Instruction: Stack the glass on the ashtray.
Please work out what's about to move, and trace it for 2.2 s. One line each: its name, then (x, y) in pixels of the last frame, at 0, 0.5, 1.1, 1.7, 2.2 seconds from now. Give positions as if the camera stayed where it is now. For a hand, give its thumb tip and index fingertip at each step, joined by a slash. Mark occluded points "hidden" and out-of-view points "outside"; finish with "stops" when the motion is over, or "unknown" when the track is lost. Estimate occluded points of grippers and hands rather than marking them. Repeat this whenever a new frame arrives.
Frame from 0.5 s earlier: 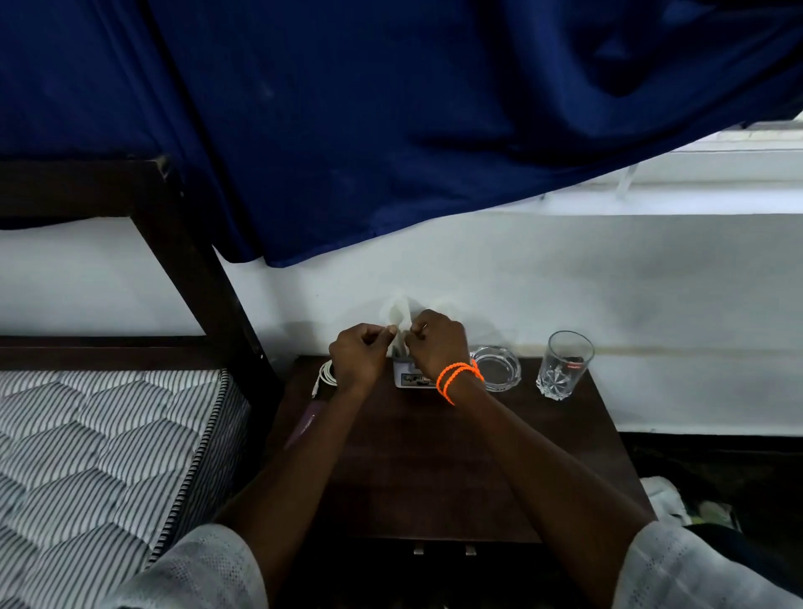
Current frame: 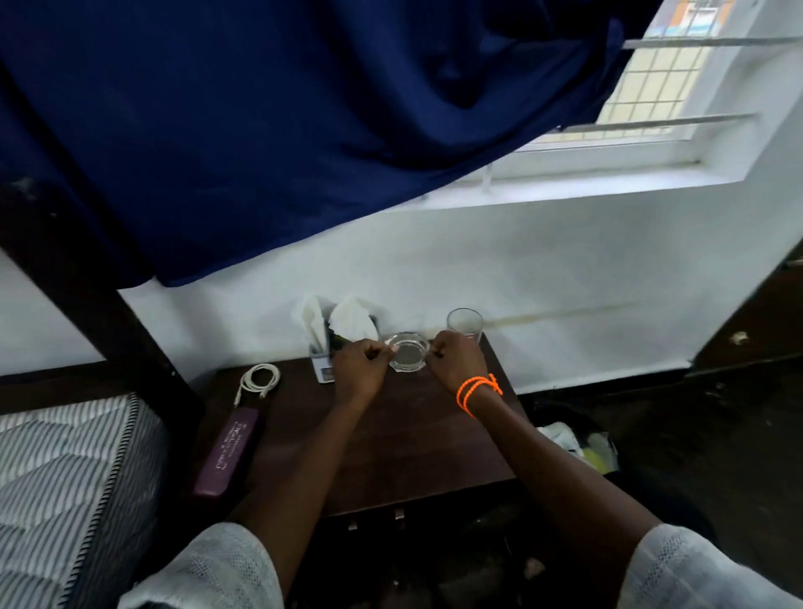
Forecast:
clear drinking glass: (464, 328) (464, 335) (447, 312) (405, 326) (407, 332)
left hand: (394, 347)/(388, 354) (456, 345)/(444, 333) (441, 323)/(429, 302) (397, 339)/(396, 325) (396, 341)/(396, 325)
right hand: (427, 357)/(430, 358) (466, 355)/(482, 339) (439, 331)/(455, 302) (400, 346)/(413, 315) (403, 351)/(416, 322)

